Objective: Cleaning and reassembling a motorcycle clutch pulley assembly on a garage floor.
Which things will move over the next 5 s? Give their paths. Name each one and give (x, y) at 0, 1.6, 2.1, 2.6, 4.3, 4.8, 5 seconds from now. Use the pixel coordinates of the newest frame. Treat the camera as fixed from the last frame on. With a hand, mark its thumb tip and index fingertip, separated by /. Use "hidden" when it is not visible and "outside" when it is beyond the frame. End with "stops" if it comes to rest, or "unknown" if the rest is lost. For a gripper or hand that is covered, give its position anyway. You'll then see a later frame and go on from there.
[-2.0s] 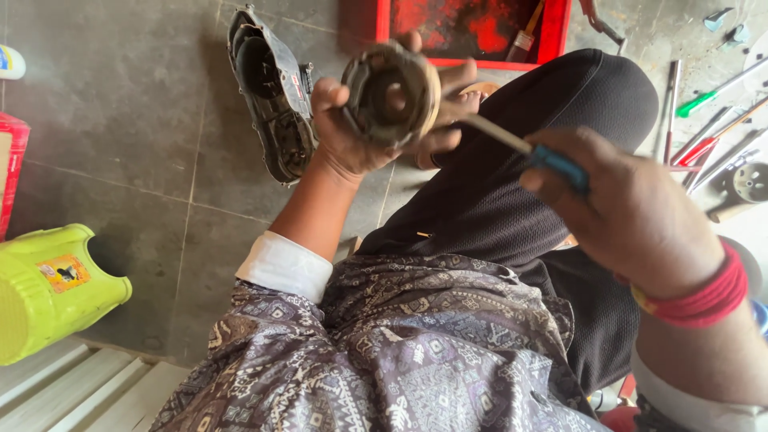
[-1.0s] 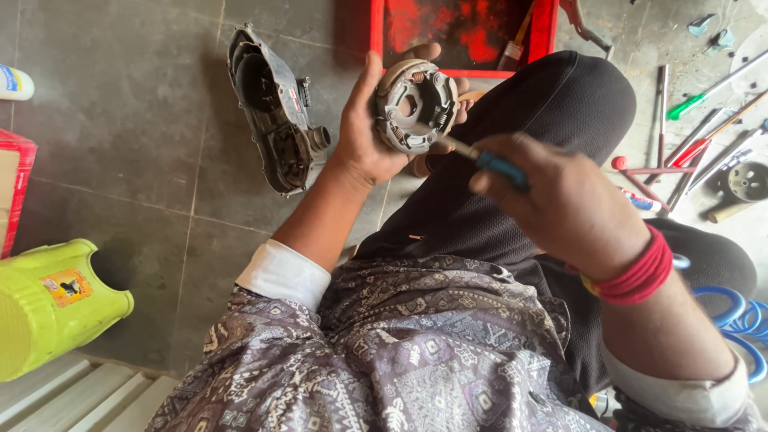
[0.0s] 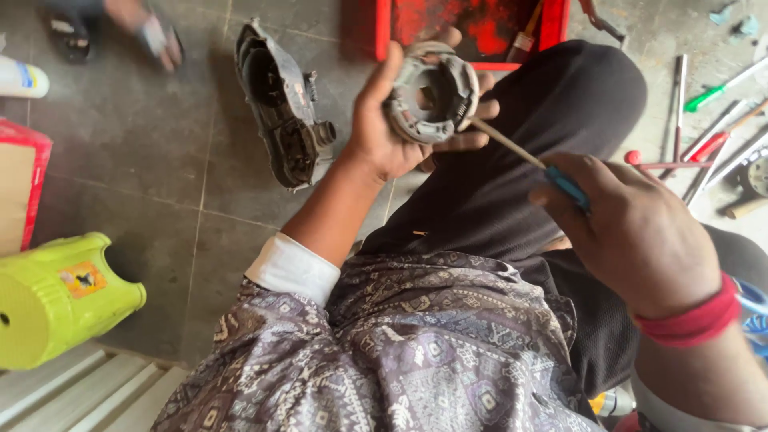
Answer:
round metal clutch shoe assembly: (431, 92) (679, 205) (669, 187) (653, 177) (706, 194) (679, 191) (671, 192)
blue-handled air blow gun: (554, 176) outside outside outside outside hidden hidden
blue coiled air hose: (754, 318) (676, 375) (719, 371) outside (719, 344) (739, 333) (748, 329)
left hand: (385, 48)/(454, 36) (706, 202)/(731, 157) (700, 177)/(723, 130) (679, 166)/(706, 127) (741, 187)/(739, 151) (720, 173)/(720, 142) (703, 182)/(715, 147)
right hand: (532, 206)/(547, 167) outside unknown

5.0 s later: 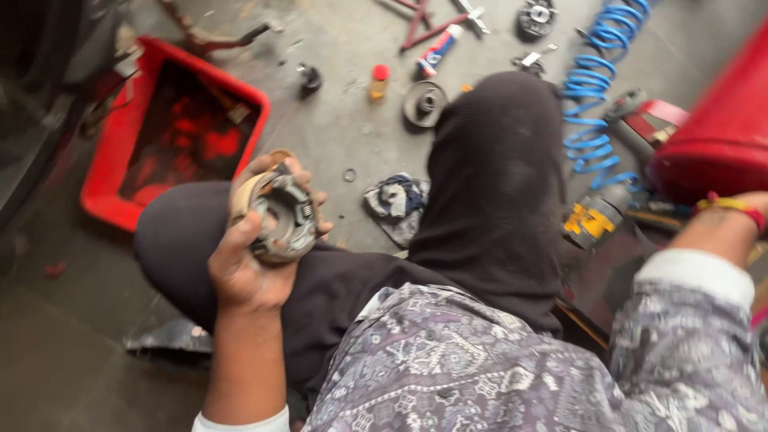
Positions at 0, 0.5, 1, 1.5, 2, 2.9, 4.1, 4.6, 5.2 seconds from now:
round metal clutch shoe assembly: (276, 217) (248, 208) (412, 105) (424, 100) (416, 119) (406, 122) (391, 118) stops
blue coiled air hose: (568, 66) (553, 49) stops
left hand: (251, 217)/(268, 156) (266, 236)/(242, 167) (423, 141)/(413, 87) (430, 125)/(410, 75) (400, 117)/(392, 127) (392, 103)/(382, 114) (370, 105)/(376, 121) (363, 138)/(368, 147) (387, 183)/(377, 179)

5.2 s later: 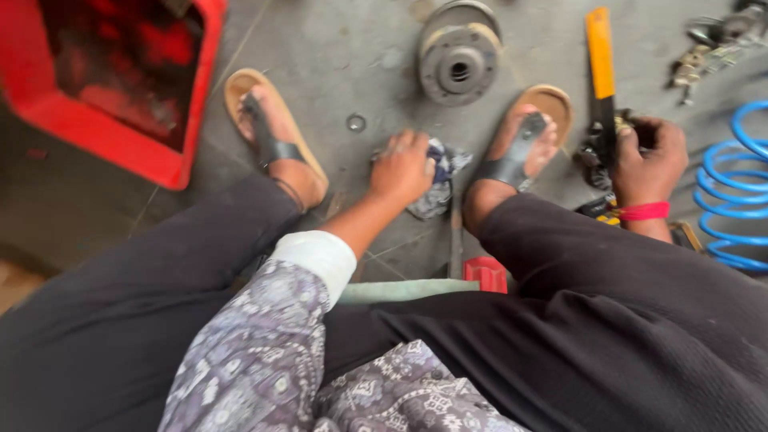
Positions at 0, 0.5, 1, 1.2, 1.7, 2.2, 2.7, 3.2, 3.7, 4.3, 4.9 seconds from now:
round metal clutch shoe assembly: (458, 67) (458, 67) (470, 69) (459, 66) (424, 71) (422, 78) (417, 76) (413, 70) (415, 66) (418, 68) (419, 79)
left hand: (431, 160)/(419, 147) (375, 114)/(356, 105) (439, 33)/(432, 32) (432, 34)/(425, 31) (381, 19)/(393, 54) (387, 9)/(399, 44) (389, 10)/(392, 48) (384, 14)/(394, 36) (380, 14)/(391, 30) (400, 12)/(394, 41) (404, 10)/(396, 35)
right hand: (631, 137)/(637, 129) (620, 130)/(625, 123) (507, 63)/(513, 28) (494, 64)/(496, 22) (509, 51)/(522, 29) (475, 1)/(446, 38) outside/(448, 30) outside/(444, 27) outside/(450, 28) (464, 8)/(453, 37) (453, 17)/(455, 38)

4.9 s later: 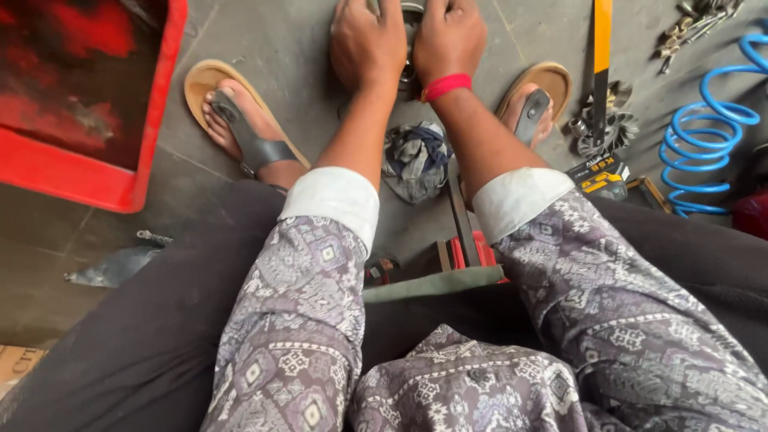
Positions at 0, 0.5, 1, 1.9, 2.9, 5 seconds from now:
round metal clutch shoe assembly: (409, 60) (417, 59) (414, 49) (412, 34) (411, 41) (429, 4)
thin metal ring nut: hidden hidden (417, 102) (406, 64) (404, 65) (408, 20)
left hand: outside/(374, 5) outside/(363, 7) outside outside outside/(362, 8) outside
right hand: outside/(442, 7) (403, 121)/(415, 122) (420, 121)/(419, 111) (402, 77)/(419, 43) (410, 89)/(419, 41) (447, 7)/outside

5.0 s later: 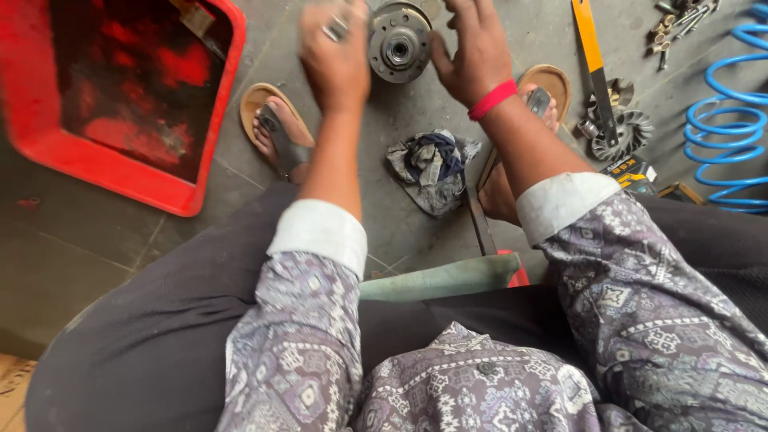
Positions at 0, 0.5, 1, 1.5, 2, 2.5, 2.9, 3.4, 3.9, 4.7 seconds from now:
large black socket with adapter: (335, 30) (354, 41) (385, 23) (401, 8) outside stops
yellow and black impact wrench: (631, 176) (631, 176) (631, 176) (631, 176) (743, 174) outside outside outside outside (426, 87)
left hand: (357, 7)/(344, 16) (380, 27)/(368, 29) (412, 24)/(402, 10) (374, 34)/outside (348, 62)/(318, 25) (376, 77)/(345, 28) (376, 66)/(338, 26) outside outside/(360, 3) (372, 90)/(413, 69)

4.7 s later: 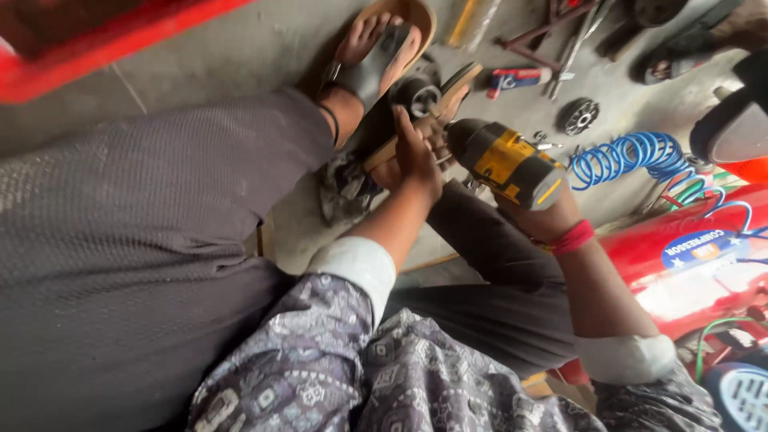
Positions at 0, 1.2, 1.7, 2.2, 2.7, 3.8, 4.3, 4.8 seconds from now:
large black socket with adapter: (422, 101) (431, 114) (423, 111) (415, 120) (415, 120) (415, 120) (426, 129) (434, 144)
yellow and black impact wrench: (506, 164) (488, 186) (486, 179) (489, 195) (476, 190) (475, 185) (477, 193) (497, 199)
left hand: (398, 117)/(429, 130) (408, 96)/(434, 129) (398, 90)/(433, 115) (427, 97)/(453, 115) (452, 112)/(455, 123) (452, 121)/(458, 129) (417, 102)/(436, 124) (429, 115)/(435, 141)
right hand: (492, 194)/(491, 172) (501, 221)/(504, 181) (503, 215)/(506, 178) (504, 226)/(495, 214) (488, 218)/(490, 193) (494, 207)/(495, 180) (502, 207)/(500, 178) (516, 217)/(511, 185)

